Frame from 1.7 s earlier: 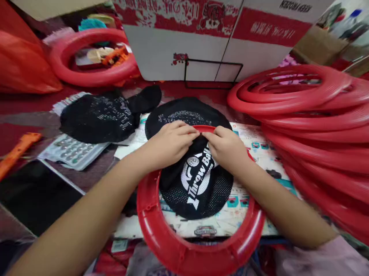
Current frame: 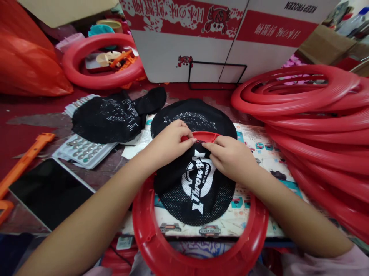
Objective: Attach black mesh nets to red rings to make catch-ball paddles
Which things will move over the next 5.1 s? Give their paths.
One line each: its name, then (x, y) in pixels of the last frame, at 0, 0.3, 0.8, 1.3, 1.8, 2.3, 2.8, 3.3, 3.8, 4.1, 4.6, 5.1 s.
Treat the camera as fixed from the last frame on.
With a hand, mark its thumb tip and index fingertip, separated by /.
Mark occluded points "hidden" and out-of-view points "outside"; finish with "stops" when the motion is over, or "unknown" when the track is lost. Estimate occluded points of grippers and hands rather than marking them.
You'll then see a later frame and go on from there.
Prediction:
red plastic ring frame: (200, 207) (196, 214) (198, 215) (197, 217) (195, 224) (196, 223) (197, 222) (198, 223) (203, 224) (203, 224) (202, 225) (200, 227)
black mesh net with Throw Ball logo: (193, 178) (188, 183) (189, 183) (188, 184) (182, 189) (182, 190) (184, 188) (184, 190) (184, 198) (183, 197) (183, 196) (181, 200)
left hand: (194, 140)/(191, 145) (187, 144)/(187, 146) (194, 145)/(193, 148) (196, 148)/(194, 151) (181, 158)/(180, 151) (196, 150)/(192, 153) (195, 149)/(192, 152) (199, 153)/(197, 149) (193, 162)/(191, 156) (197, 156)/(193, 158) (194, 151)/(191, 155) (187, 156)/(183, 159)
right hand: (211, 149)/(204, 147) (209, 158)/(202, 159) (209, 151)/(204, 152) (209, 159)/(205, 158) (208, 165)/(199, 163) (212, 160)/(199, 155) (208, 157)/(200, 153) (213, 169)/(205, 166) (214, 168)/(202, 165) (212, 164)/(202, 159) (210, 161)/(201, 156) (212, 170)/(202, 165)

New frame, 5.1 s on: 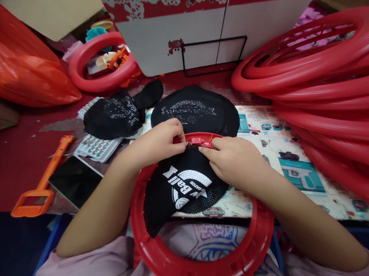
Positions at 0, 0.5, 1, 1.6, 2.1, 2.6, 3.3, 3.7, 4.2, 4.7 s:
red plastic ring frame: (202, 209) (204, 208) (205, 207) (204, 206) (202, 202) (203, 207) (204, 206) (203, 207) (201, 202) (212, 200)
black mesh net with Throw Ball logo: (182, 186) (184, 184) (186, 184) (183, 186) (180, 186) (182, 191) (182, 190) (183, 190) (178, 190) (190, 192)
left hand: (185, 144)/(182, 147) (201, 142)/(202, 145) (200, 140)/(199, 145) (195, 139)/(194, 144) (182, 139)/(179, 142) (196, 142)/(195, 146) (196, 139)/(193, 145) (195, 140)/(194, 144) (183, 142)/(182, 140) (192, 141)/(189, 143)
right hand: (210, 156)/(203, 152) (216, 147)/(207, 148) (217, 145)/(210, 145) (218, 157)/(212, 156) (217, 153)/(214, 159) (212, 148)/(204, 149) (212, 146)/(204, 145) (215, 150)/(207, 149) (212, 167)/(214, 170) (217, 150)/(198, 148)

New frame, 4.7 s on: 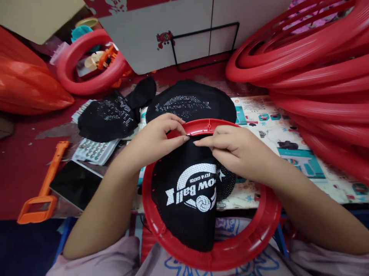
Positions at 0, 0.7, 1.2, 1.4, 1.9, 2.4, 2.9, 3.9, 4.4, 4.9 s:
red plastic ring frame: (211, 195) (209, 196) (210, 197) (210, 196) (209, 194) (210, 194) (211, 194) (206, 203) stops
black mesh net with Throw Ball logo: (189, 189) (190, 188) (191, 187) (191, 187) (192, 186) (192, 184) (192, 187) (193, 199) stops
left hand: (188, 137)/(185, 140) (188, 130)/(185, 133) (187, 128)/(185, 133) (187, 129)/(188, 130) (195, 135)/(202, 133) (195, 134)/(206, 134) (194, 136)/(201, 134) (198, 139)/(195, 145) (196, 139)/(194, 145) (194, 137)/(192, 143)
right hand: (213, 145)/(194, 144) (210, 141)/(197, 135) (211, 140)/(199, 134) (212, 140)/(203, 134) (216, 132)/(208, 133) (217, 130)/(209, 132) (217, 135)/(209, 136) (211, 138)/(210, 141) (210, 137)/(209, 139) (213, 133)/(209, 136)

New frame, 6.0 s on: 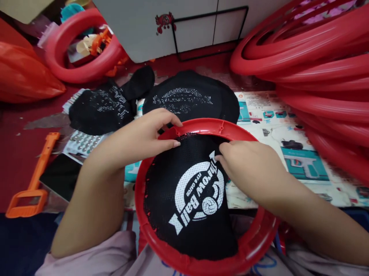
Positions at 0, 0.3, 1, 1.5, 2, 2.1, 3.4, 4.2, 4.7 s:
left hand: (180, 141)/(181, 130) (176, 120)/(179, 118) (197, 131)/(195, 135) (196, 129)/(190, 135) (190, 130)/(193, 132) (195, 130)/(203, 125) (186, 127)/(183, 132) (190, 134)/(186, 138) (189, 126)/(185, 131)
right hand: (223, 154)/(228, 160) (225, 145)/(203, 141) (222, 142)/(209, 143) (222, 140)/(210, 137) (223, 144)/(211, 144) (224, 141)/(209, 143) (221, 156)/(222, 164) (218, 148)/(205, 151) (219, 141)/(206, 138)

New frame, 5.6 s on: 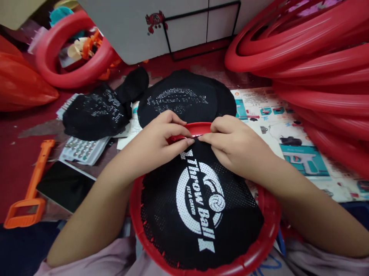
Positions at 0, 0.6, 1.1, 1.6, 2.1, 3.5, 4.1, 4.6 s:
red plastic ring frame: (205, 201) (204, 203) (206, 202) (204, 200) (198, 195) (207, 195) (204, 198) (205, 199)
left hand: (193, 140)/(193, 141) (191, 133)/(187, 139) (196, 136)/(199, 124) (198, 139)/(208, 130) (188, 136)/(193, 119) (190, 128)/(185, 135) (184, 135)/(183, 139) (199, 134)/(196, 138)
right hand: (211, 138)/(203, 144) (210, 138)/(205, 143) (221, 130)/(204, 118) (220, 128)/(209, 122) (219, 143)/(225, 144) (221, 133)/(219, 140) (216, 137)/(217, 142) (215, 138)/(216, 142)

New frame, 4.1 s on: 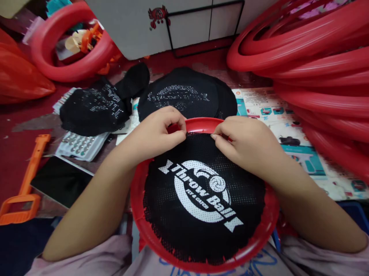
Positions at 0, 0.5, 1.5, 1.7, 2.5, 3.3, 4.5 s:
left hand: (185, 132)/(184, 136) (200, 132)/(197, 136) (195, 128)/(191, 134) (195, 129)/(192, 135) (172, 130)/(167, 136) (193, 125)/(192, 131) (197, 125)/(194, 131)
right hand: (217, 135)/(218, 140) (216, 136)/(217, 140) (221, 130)/(218, 135) (220, 131)/(217, 136) (227, 137)/(225, 144) (218, 128)/(220, 132) (223, 127)/(226, 134)

